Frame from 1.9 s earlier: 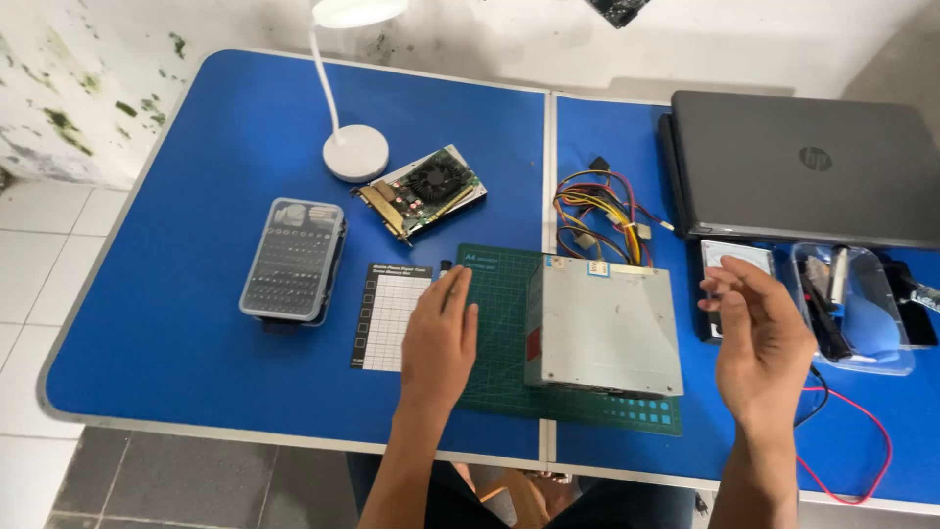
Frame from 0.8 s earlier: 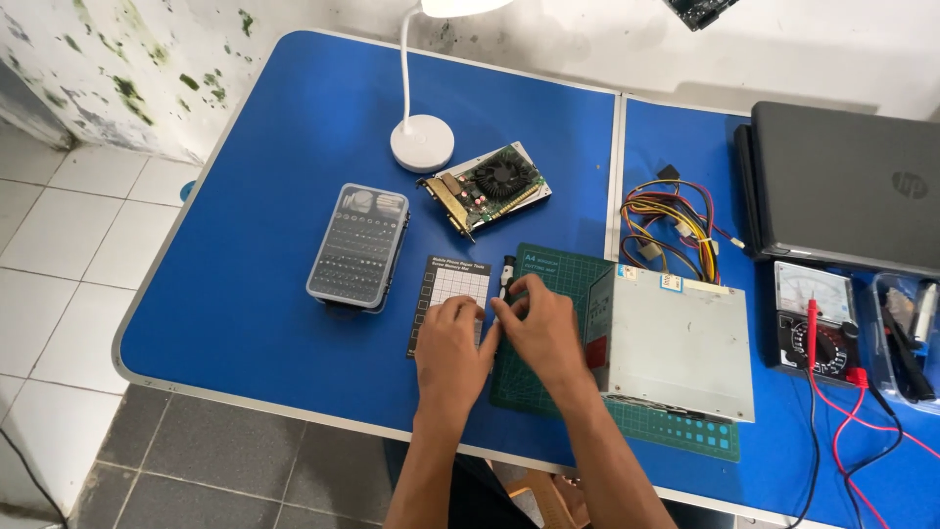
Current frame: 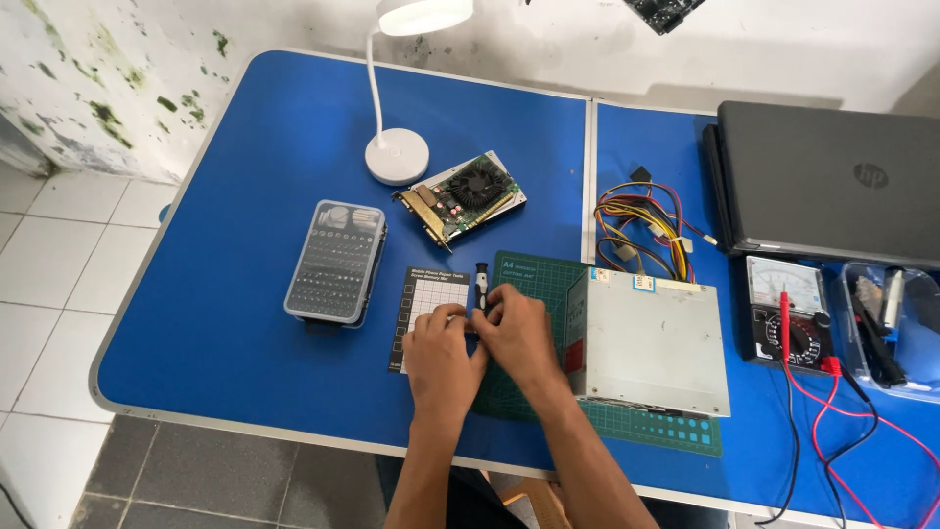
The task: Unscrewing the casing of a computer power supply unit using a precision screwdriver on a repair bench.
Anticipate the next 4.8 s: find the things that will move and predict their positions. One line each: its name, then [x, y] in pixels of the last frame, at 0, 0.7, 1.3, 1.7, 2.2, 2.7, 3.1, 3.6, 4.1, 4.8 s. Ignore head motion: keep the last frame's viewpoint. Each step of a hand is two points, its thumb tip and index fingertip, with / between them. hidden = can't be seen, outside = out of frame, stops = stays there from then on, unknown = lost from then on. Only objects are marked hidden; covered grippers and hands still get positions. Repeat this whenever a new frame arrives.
black and white precision screwdriver: [479, 301] [572, 302] [857, 377] [854, 379] [869, 384] [857, 391] [849, 394] [853, 408] [834, 407] [823, 406]
left hand: [483, 338]/[472, 333] [545, 357]/[535, 329] [758, 403]/[760, 387] [768, 398]/[770, 379] [778, 403]/[782, 387] [766, 404]/[774, 391] [731, 378]/[741, 361] [576, 288]/[585, 271] [573, 294]/[581, 271] [572, 297]/[582, 271]
right hand: [472, 313]/[487, 304] [532, 323]/[538, 315] [753, 389]/[778, 406] [768, 388]/[791, 402] [772, 397]/[792, 401] [774, 402]/[787, 407] [766, 402]/[790, 407] [762, 408]/[770, 392] [750, 412]/[757, 386] [744, 409]/[752, 389]

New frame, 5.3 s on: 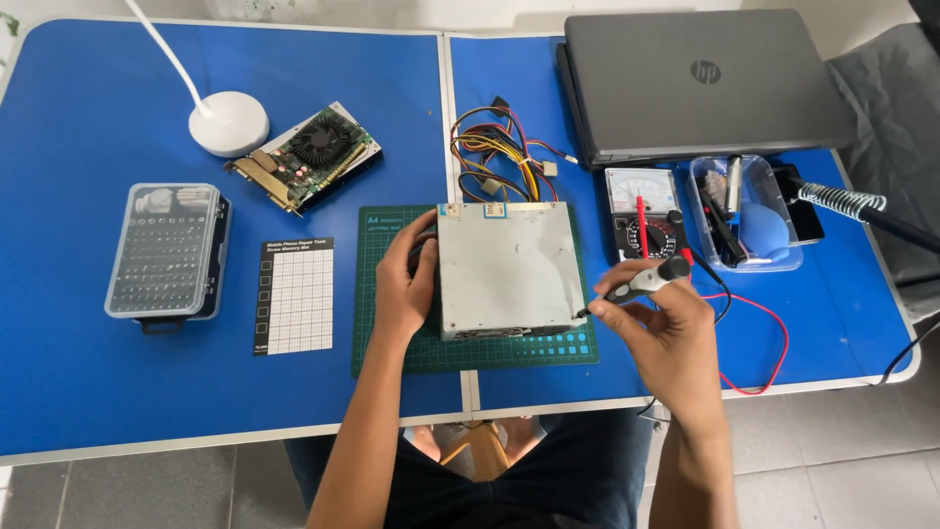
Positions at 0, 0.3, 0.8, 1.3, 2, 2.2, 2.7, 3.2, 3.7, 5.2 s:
black and white precision screwdriver: [634, 288] [636, 272] [639, 278] [641, 283] [641, 287] [645, 283] [636, 274] [634, 270] [629, 274] [632, 267]
right hand: [592, 304]/[598, 290] [599, 300]/[612, 278] [594, 303]/[617, 270] [593, 301]/[617, 273] [596, 296]/[618, 283] [597, 297]/[627, 263] [602, 297]/[645, 248] [605, 293]/[624, 260] [594, 296]/[634, 275] [602, 292]/[640, 281]

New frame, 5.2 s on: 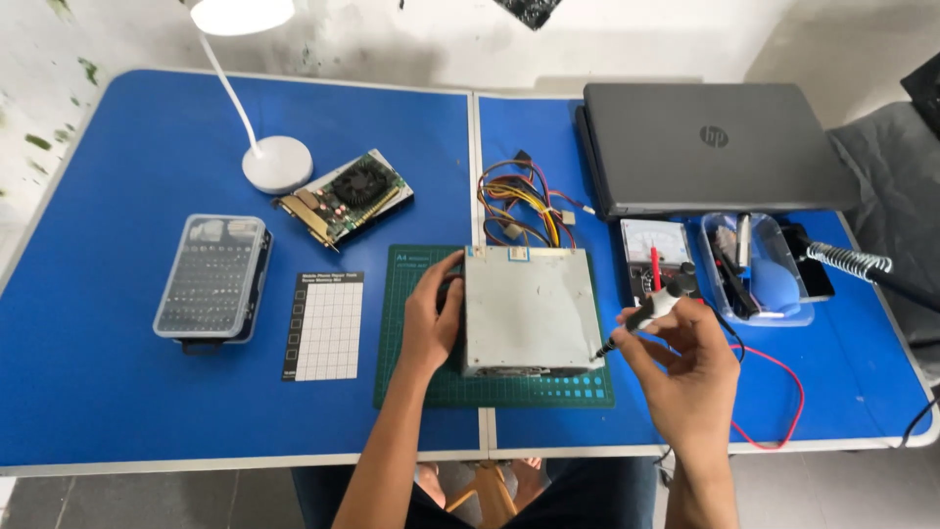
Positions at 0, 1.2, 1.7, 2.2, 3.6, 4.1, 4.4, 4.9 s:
black and white precision screwdriver: [649, 313] [661, 316] [658, 324] [672, 332] [655, 307] [649, 312] [639, 312] [649, 302]
left hand: [459, 281]/[462, 253] [461, 281]/[463, 252] [460, 280]/[463, 253] [461, 275]/[466, 251] [459, 276]/[463, 251] [438, 271]/[447, 250] [609, 308]/[620, 268] [656, 307]/[653, 287]
right hand: [620, 335]/[657, 327] [626, 332]/[663, 313] [620, 337]/[651, 311] [622, 341]/[649, 308] [630, 328]/[661, 292] [617, 332]/[649, 297] [612, 340]/[657, 297] [617, 339]/[646, 310]

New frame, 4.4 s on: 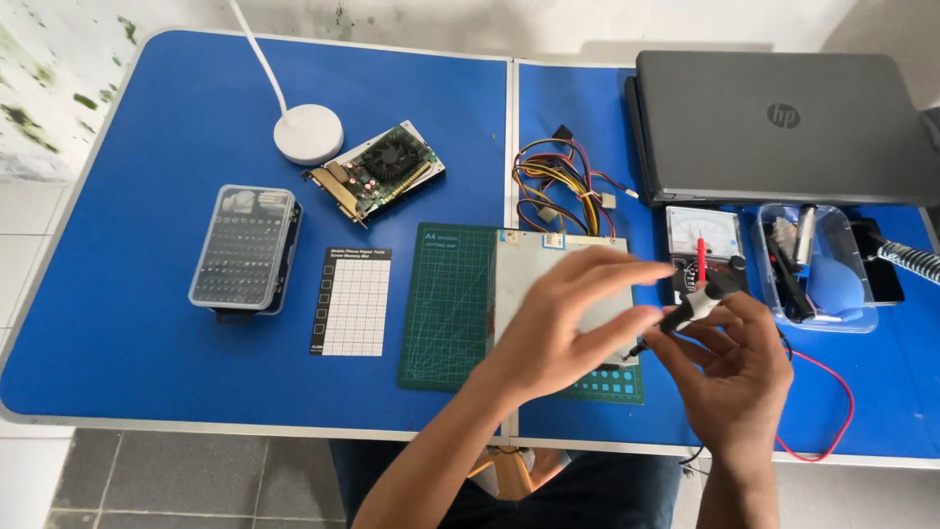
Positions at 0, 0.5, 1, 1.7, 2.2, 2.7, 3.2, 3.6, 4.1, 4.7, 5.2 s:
black and white precision screwdriver: [683, 313] [698, 307] [695, 316] [699, 314] [702, 309] [702, 316] [702, 311] [695, 312] [697, 319] [711, 320] [705, 322]
left hand: [654, 315]/[670, 271] [708, 318]/[706, 294] [715, 339]/[707, 306] [703, 334]/[704, 301] [710, 326]/[715, 290] [711, 328]/[713, 294] [695, 317]/[706, 290] [700, 313]/[712, 288] [711, 335]/[714, 298] [712, 328]/[728, 302] [713, 332]/[724, 305]
right hand: [650, 341]/[705, 299] [655, 339]/[692, 312] [652, 347]/[696, 303] [648, 344]/[696, 298] [658, 344]/[704, 294] [652, 353]/[695, 307] [652, 356]/[693, 308] [650, 353]/[698, 299] [651, 352]/[698, 302] [665, 353]/[708, 296] [658, 356]/[694, 308]

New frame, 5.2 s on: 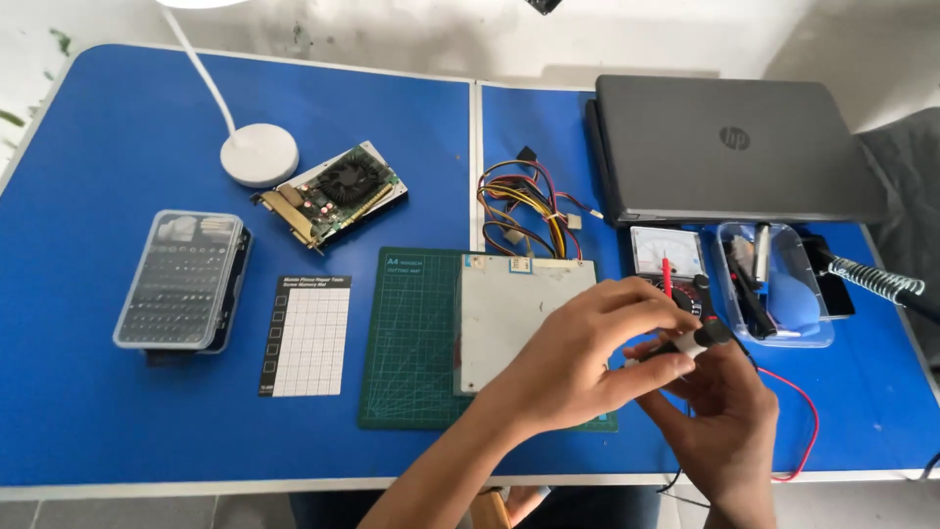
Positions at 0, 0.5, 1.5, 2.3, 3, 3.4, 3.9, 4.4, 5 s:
black and white precision screwdriver: [677, 348] [681, 343] [686, 361] [707, 363] [598, 359] [506, 350] [449, 333] [455, 336] [520, 354]
small metal casing screw: hidden hidden hidden [602, 377] [481, 344] [404, 340] [322, 329] hidden hidden
left hand: [686, 362]/[695, 331] [654, 367]/[640, 335] [606, 390]/[599, 384] [609, 383]/[607, 374] [484, 347]/[485, 346] [405, 345]/[406, 342] [324, 328]/[324, 325] [329, 330]/[324, 332] [337, 334]/[320, 327]
right hand: [630, 383]/[664, 331] [635, 378]/[657, 342] [640, 382]/[658, 352] [660, 381]/[684, 354] [561, 371]/[595, 350] [477, 360]/[504, 345] [419, 342]/[444, 330] [426, 345]/[453, 331] [484, 365]/[519, 344]

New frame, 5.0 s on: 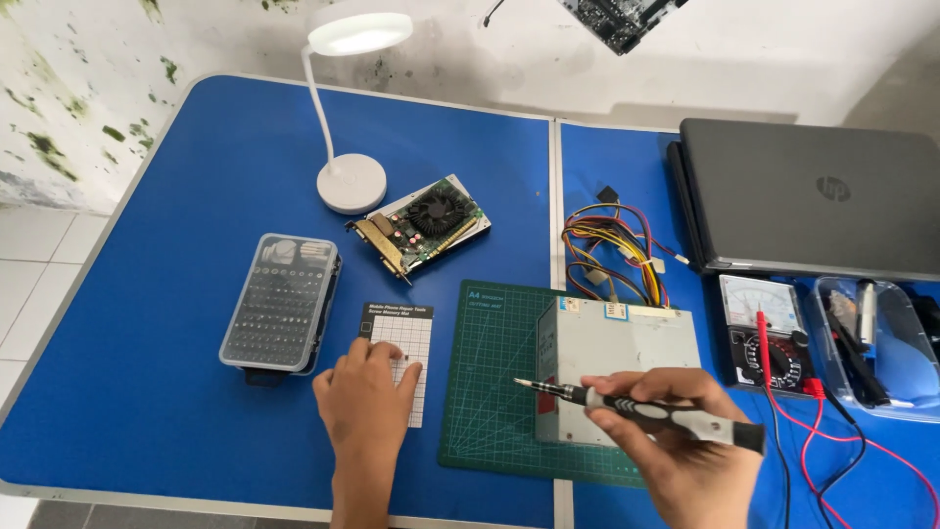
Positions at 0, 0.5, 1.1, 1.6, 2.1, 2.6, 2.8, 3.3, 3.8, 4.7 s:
black and white precision screwdriver: [639, 410] [678, 433] [657, 430] [665, 438] [659, 430] [647, 422] [650, 422] [648, 422] [650, 417] [645, 410]
left hand: [417, 365]/[399, 356] [591, 407]/[598, 392] [616, 418]/[618, 409] [654, 436]/[656, 421] [661, 437]/[670, 415] [678, 447]/[681, 407] [672, 444]/[676, 410] [666, 445]/[665, 414] [667, 438]/[673, 411] [672, 435]/[679, 395]
right hand: [598, 418]/[639, 400] [630, 451]/[654, 431] [615, 449]/[632, 434] [618, 449]/[625, 413] [617, 442]/[622, 410] [614, 441]/[618, 413] [605, 451]/[617, 419] [612, 445]/[610, 422] [621, 443]/[611, 432] [610, 435]/[644, 407]

